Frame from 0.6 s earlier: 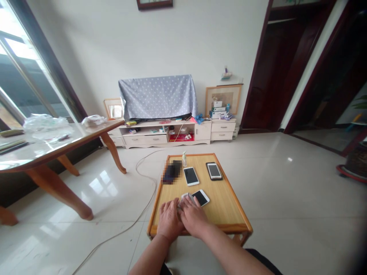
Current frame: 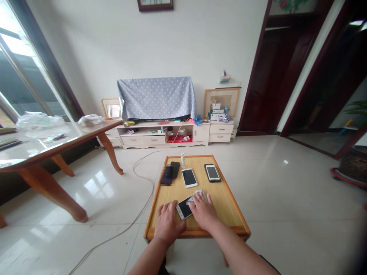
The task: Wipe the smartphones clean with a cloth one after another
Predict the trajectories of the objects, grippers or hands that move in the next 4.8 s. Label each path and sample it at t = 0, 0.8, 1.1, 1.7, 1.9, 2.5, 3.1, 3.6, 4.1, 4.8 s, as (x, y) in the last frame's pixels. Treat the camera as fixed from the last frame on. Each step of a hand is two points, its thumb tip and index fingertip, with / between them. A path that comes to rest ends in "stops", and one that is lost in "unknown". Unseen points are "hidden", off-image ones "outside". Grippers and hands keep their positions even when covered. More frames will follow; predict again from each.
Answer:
white smartphone: (189, 205) (189, 206) (194, 201) (186, 207) (194, 201) (198, 201) (190, 205) (188, 207) (195, 201) (192, 204)
light gray cleaning cloth: (197, 196) (196, 195) (189, 204) (194, 194) (191, 204) (188, 197) (199, 195) (196, 194) (189, 204) (203, 200)
right hand: (190, 203)/(192, 196) (189, 201)/(190, 196) (183, 217)/(182, 208) (185, 204)/(186, 197) (186, 217)/(185, 209) (183, 208)/(183, 200) (196, 201)/(197, 196) (190, 203)/(188, 197) (186, 213)/(184, 206) (200, 208)/(199, 201)

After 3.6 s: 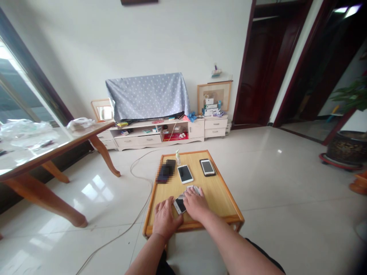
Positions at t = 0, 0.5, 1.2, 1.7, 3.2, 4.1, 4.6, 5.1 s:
white smartphone: (183, 202) (190, 196) (187, 200) (187, 199) (187, 199) (202, 168) (207, 165) (207, 166)
light gray cleaning cloth: (191, 189) (185, 200) (198, 195) (192, 192) (205, 198) stops
left hand: (179, 215)/(174, 199) (176, 215)/(174, 200) (179, 214)/(175, 200) (179, 213)/(175, 200) (173, 213)/(170, 202) (174, 208)/(169, 198) (176, 207)/(171, 198) (177, 207)/(173, 200)
right hand: (185, 198)/(183, 193) (181, 209)/(179, 202) (195, 202)/(194, 196) (182, 203)/(181, 197) (197, 190)/(198, 195) (208, 176)/(209, 175) (207, 171)/(210, 171) (206, 171)/(208, 174)

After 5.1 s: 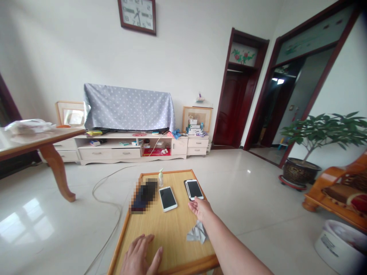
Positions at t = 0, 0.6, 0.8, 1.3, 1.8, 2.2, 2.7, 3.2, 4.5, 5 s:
white smartphone with exposed battery: (168, 199) (168, 199) (168, 199) (168, 199) (167, 199) (169, 206) (164, 229) (168, 227) (171, 230) (171, 229)
light gray cleaning cloth: (197, 233) (197, 233) (197, 233) (197, 233) (197, 233) (197, 233) (203, 236) (199, 230) (162, 253) (157, 247)
left hand: (159, 251)/(154, 239) (160, 250)/(154, 239) (160, 251)/(155, 240) (160, 250)/(154, 240) (158, 251)/(153, 241) (155, 251)/(152, 240) (155, 254)/(149, 235) (167, 248)/(160, 229) (159, 257)/(153, 235) (158, 258)/(152, 235)
right hand: (194, 196)/(196, 199) (193, 194)/(194, 197) (192, 194)/(194, 198) (191, 197)/(192, 202) (162, 211)/(169, 198) (162, 220)/(169, 215) (180, 237)/(181, 232) (199, 230)/(197, 232) (167, 250)/(161, 245) (164, 253)/(156, 251)

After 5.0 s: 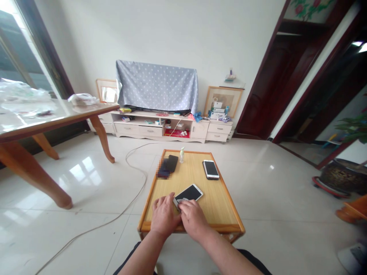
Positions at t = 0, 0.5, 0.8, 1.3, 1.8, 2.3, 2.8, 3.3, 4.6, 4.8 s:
light gray cleaning cloth: (181, 202) (179, 202) (179, 191) (193, 183) (196, 186) (196, 194) (187, 203) (192, 192) (200, 188) (201, 188)
right hand: (185, 209)/(178, 206) (178, 214)/(173, 207) (179, 202)/(175, 194) (186, 193)/(186, 187) (189, 196)/(190, 189) (191, 204)/(190, 195) (187, 213)/(183, 204) (187, 203)/(184, 197) (195, 200)/(192, 193) (203, 200)/(196, 190)

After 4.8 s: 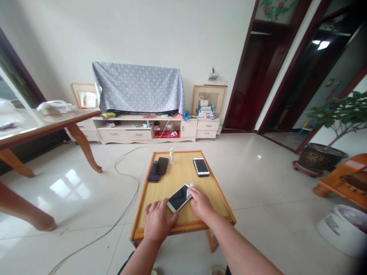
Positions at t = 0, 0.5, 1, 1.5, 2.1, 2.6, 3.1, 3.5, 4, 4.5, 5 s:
white smartphone with exposed battery: (180, 198) (181, 194) (183, 193) (183, 195) (184, 189) (181, 188) (183, 187) (187, 190) (191, 192) (193, 197) (192, 199)
light gray cleaning cloth: (190, 188) (191, 186) (193, 177) (186, 185) (177, 190) (193, 180) (197, 177) (199, 182) (202, 180) (203, 179) (200, 181)
left hand: (174, 212)/(170, 201) (170, 202)/(171, 200) (176, 199)/(176, 205) (177, 200)/(177, 206) (176, 197)/(175, 206) (173, 196)/(174, 204) (175, 197)/(176, 200) (179, 197)/(180, 205) (182, 200)/(183, 210) (185, 202)/(185, 210) (186, 202)/(186, 210)
right hand: (194, 199)/(187, 190) (193, 188)/(188, 186) (195, 186)/(191, 176) (190, 189)/(184, 184) (185, 194)/(182, 196) (195, 179)/(195, 184) (197, 178)/(197, 183) (200, 178)/(201, 175) (203, 177)/(201, 178) (204, 176)/(202, 182) (193, 182)/(196, 171)

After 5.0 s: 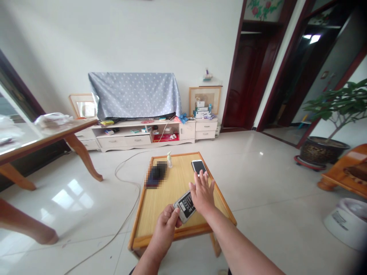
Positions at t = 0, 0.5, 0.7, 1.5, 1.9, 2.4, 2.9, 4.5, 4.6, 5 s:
white smartphone with exposed battery: (187, 205) (185, 208) (186, 204) (184, 201) (192, 199) (186, 206) (183, 207) (179, 196) (179, 196) (181, 200)
light gray cleaning cloth: (196, 185) (195, 185) (195, 185) (195, 185) (200, 186) (193, 193) hidden (194, 191) (194, 189) (186, 198)
left hand: (180, 208)/(181, 217) (180, 210)/(181, 217) (177, 207)/(177, 217) (172, 205)/(174, 215) (183, 219)/(182, 199) (185, 213)/(186, 204) (183, 212)/(185, 207) (176, 205)/(174, 200) (176, 205)/(175, 200) (180, 206)/(178, 202)
right hand: (188, 187)/(191, 175) (183, 191)/(186, 179) (177, 200)/(177, 184) (194, 183)/(192, 183) (199, 181)/(198, 185) (195, 187)/(193, 179) (185, 194)/(185, 183) (198, 183)/(200, 178) (200, 182)/(200, 179) (189, 190)/(186, 185)

